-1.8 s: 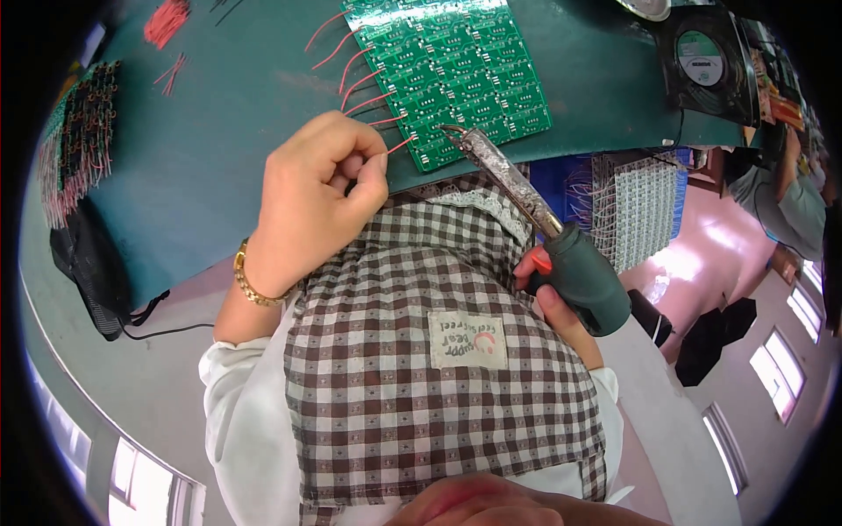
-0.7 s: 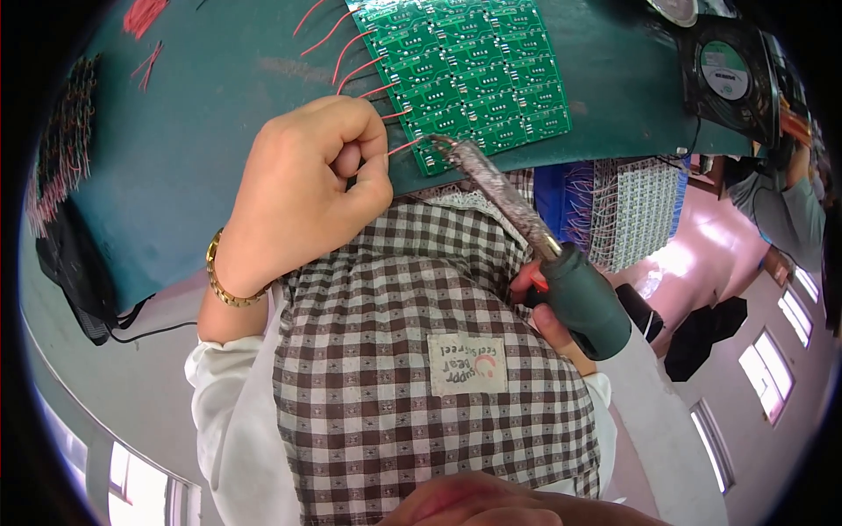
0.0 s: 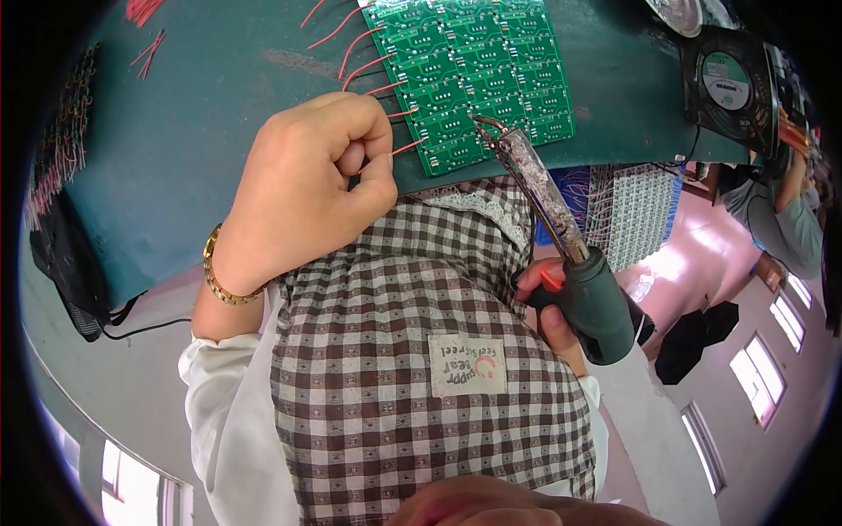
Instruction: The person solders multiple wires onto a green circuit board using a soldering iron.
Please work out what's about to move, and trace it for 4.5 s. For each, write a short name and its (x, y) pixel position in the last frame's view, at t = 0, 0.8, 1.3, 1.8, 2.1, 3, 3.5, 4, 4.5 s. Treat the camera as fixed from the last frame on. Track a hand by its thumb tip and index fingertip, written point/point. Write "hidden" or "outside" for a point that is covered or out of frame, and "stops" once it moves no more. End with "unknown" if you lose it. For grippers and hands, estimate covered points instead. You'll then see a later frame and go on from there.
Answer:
green soldering gun: (579, 260) (596, 251) (578, 259) (561, 272) (567, 274) (561, 276) (558, 272) (581, 272) (591, 274)
short red wire: (401, 150) (381, 124) stops
small bunch of red wires: (149, 54) (155, 58) (392, 197) (392, 190) (435, 175) (385, 195) (391, 192) (389, 194) (366, 211)
left hand: (366, 161)/(363, 160) (161, 45)/(152, 47) (408, 183)/(405, 181) (410, 174)/(402, 174) (417, 175)/(399, 178) (393, 183)/(396, 183) (394, 180)/(398, 180) (389, 181)/(396, 181) (372, 179)/(373, 177)
right hand: (541, 309)/(540, 277) (561, 307)/(552, 269) (542, 313)/(542, 275) (541, 339)/(536, 285) (543, 327)/(535, 293) (541, 339)/(537, 287) (536, 333)/(535, 288) (550, 329)/(551, 276) (556, 327)/(556, 280)

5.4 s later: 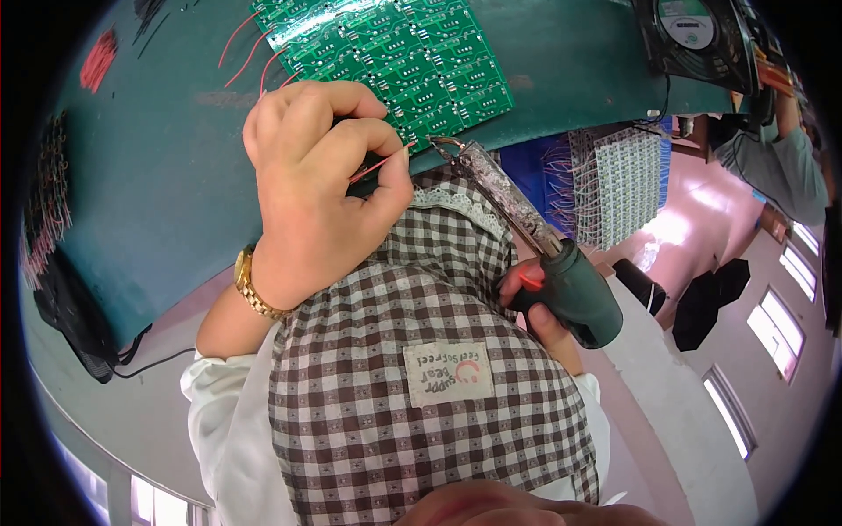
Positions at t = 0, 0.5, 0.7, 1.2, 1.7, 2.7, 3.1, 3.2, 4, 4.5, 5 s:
green soldering gun: (556, 254) (550, 253) (551, 252) (581, 243) (555, 236) (543, 231) (587, 234) (593, 224) (716, 131) (623, 114) (585, 125)
small bunch of red wires: (376, 166) (378, 166) (378, 165) (380, 164) (356, 141) (360, 138) (368, 133) (359, 135) (375, 210) (385, 251) (385, 251)
left hand: (384, 155)/(385, 150) (384, 155)/(385, 151) (378, 157)/(378, 150) (380, 155)/(380, 147) (370, 132)/(369, 124) (365, 131)/(368, 122) (373, 130)/(375, 125) (368, 129)/(370, 122) (404, 168)/(403, 168) (281, 1)/outside (261, 3)/outside
right hand: (532, 319)/(527, 267) (526, 317)/(520, 272) (527, 313)/(519, 270) (551, 305)/(547, 254) (532, 306)/(524, 255) (520, 299)/(505, 257) (549, 302)/(535, 246) (553, 293)/(543, 237) (648, 136)/(663, 114) (572, 186)/(583, 143) (545, 198)/(554, 150)

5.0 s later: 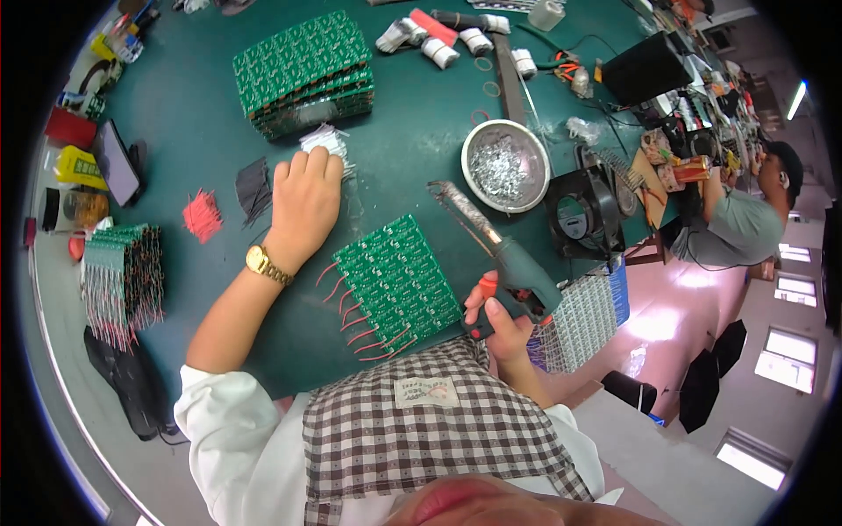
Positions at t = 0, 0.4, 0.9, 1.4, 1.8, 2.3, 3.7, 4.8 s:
green soldering gun: (507, 254) (491, 256) (460, 290) (458, 302) (453, 304) (471, 292) (464, 314) (482, 306)
small bunch of white wires: (338, 160) (326, 216) (345, 263) (349, 261) (350, 260) (351, 261) hidden (363, 269)
left hand: (329, 179)/(331, 176) (317, 225)/(318, 225) (338, 262)/(332, 268) (344, 263)/(333, 270) stops
right hand: (489, 302)/(491, 273) (478, 315)/(477, 282) (453, 347)/(447, 313) (452, 351)/(444, 334) (450, 356)/(445, 335) (459, 348)/(457, 321) (456, 361)/(450, 346) (468, 357)/(468, 329)

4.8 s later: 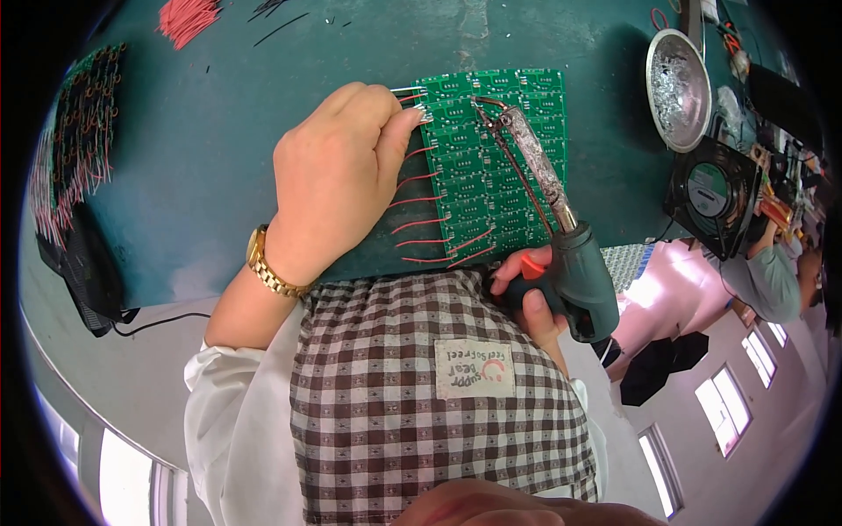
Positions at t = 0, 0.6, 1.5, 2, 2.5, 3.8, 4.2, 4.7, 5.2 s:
green soldering gun: (570, 234) (535, 235) (566, 241) (577, 249) (549, 250) (554, 267) (571, 262) (579, 263) (564, 260)
small bunch of white wires: (420, 114) (414, 112) (419, 110) (334, 88) (411, 112) (419, 130) (420, 131) (376, 120) (412, 120)
left hand: (412, 117)/(390, 123) (405, 112)/(381, 121) (412, 112)/(389, 118) (335, 100)/(317, 118) (401, 120)/(384, 129) (413, 139)/(398, 146) (414, 142)/(400, 149) (384, 125)/(361, 129) (412, 130)/(394, 133)
right hand: (528, 297)/(534, 250) (506, 294)/(510, 258) (523, 296)/(523, 257) (527, 295)/(529, 256) (518, 316)/(523, 266) (520, 320)/(518, 279) (522, 317)/(527, 265) (535, 307)/(539, 263) (533, 314)/(529, 277)

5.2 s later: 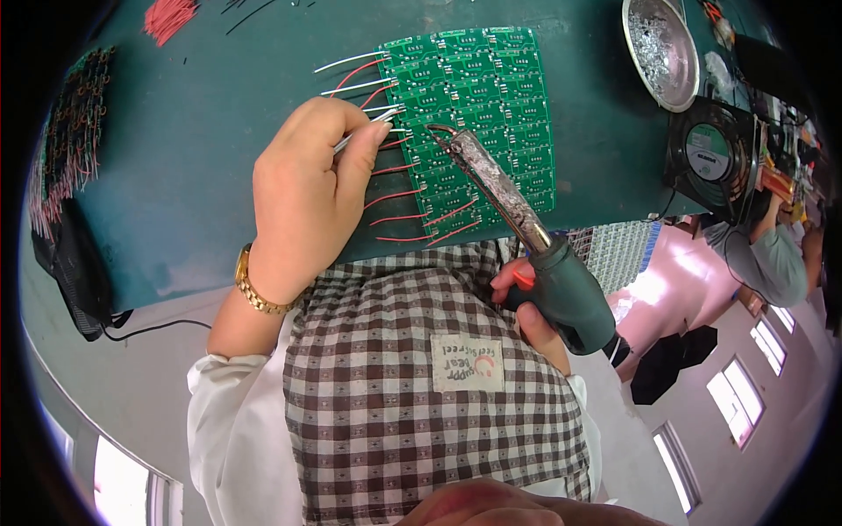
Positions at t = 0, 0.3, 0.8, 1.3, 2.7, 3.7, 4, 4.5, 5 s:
green soldering gun: (546, 250) (532, 247) (539, 253) (556, 257) (562, 253) (542, 249) (547, 253) (580, 258) (577, 240)
small bunch of white wires: (379, 121) (381, 123) (388, 130) (396, 138) (396, 131) (400, 150) (414, 150) (421, 156) (344, 123)
left hand: (379, 130)/(362, 134) (381, 130)/(363, 137) (389, 138)/(371, 144) (397, 147)/(380, 154) (394, 143)/(377, 148) (385, 148)/(362, 162) (397, 150)/(370, 163) (406, 155)/(380, 168) (340, 140)/(327, 146)
right hand: (517, 306)/(512, 270) (506, 317)/(508, 271) (512, 309)/(508, 271) (525, 313)/(516, 276) (527, 313)/(521, 261) (517, 311)/(513, 279) (521, 312)/(519, 277) (543, 324)/(539, 269) (537, 303)/(539, 253)

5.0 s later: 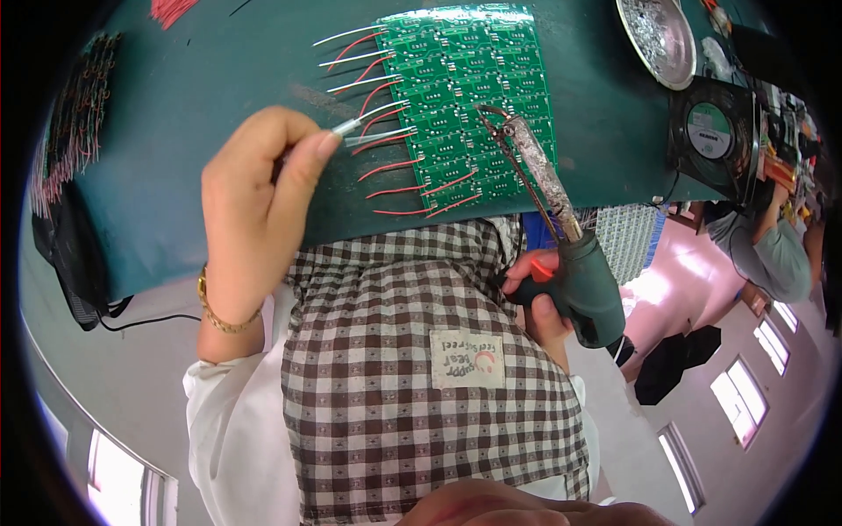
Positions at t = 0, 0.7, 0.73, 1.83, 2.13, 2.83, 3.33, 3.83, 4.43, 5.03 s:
green soldering gun: (575, 241) (547, 249) (547, 249) (567, 248) (546, 244) (569, 258) (540, 253) (540, 259) (582, 263) (579, 258)
small bunch of white wires: (343, 129) (408, 149) (409, 149) (396, 141) (395, 137) (416, 177) (397, 160) (409, 162) (412, 171) (352, 160)
left hand: (340, 145)/(327, 150) (391, 154)/(381, 158) (391, 153)/(381, 157) (380, 145)/(367, 149) (379, 141)/(364, 145) (397, 172)/(385, 177) (385, 162)/(371, 169) (393, 166)/(377, 174) (396, 169)/(380, 176) (344, 168)/(331, 173)
right hand: (535, 302)/(538, 254) (530, 321)/(524, 275) (529, 321)/(523, 275) (541, 322)/(531, 261) (527, 313)/(518, 261) (541, 320)/(530, 271) (523, 325)/(515, 276) (523, 325)/(521, 283) (547, 328)/(550, 271) (544, 324)/(544, 266)

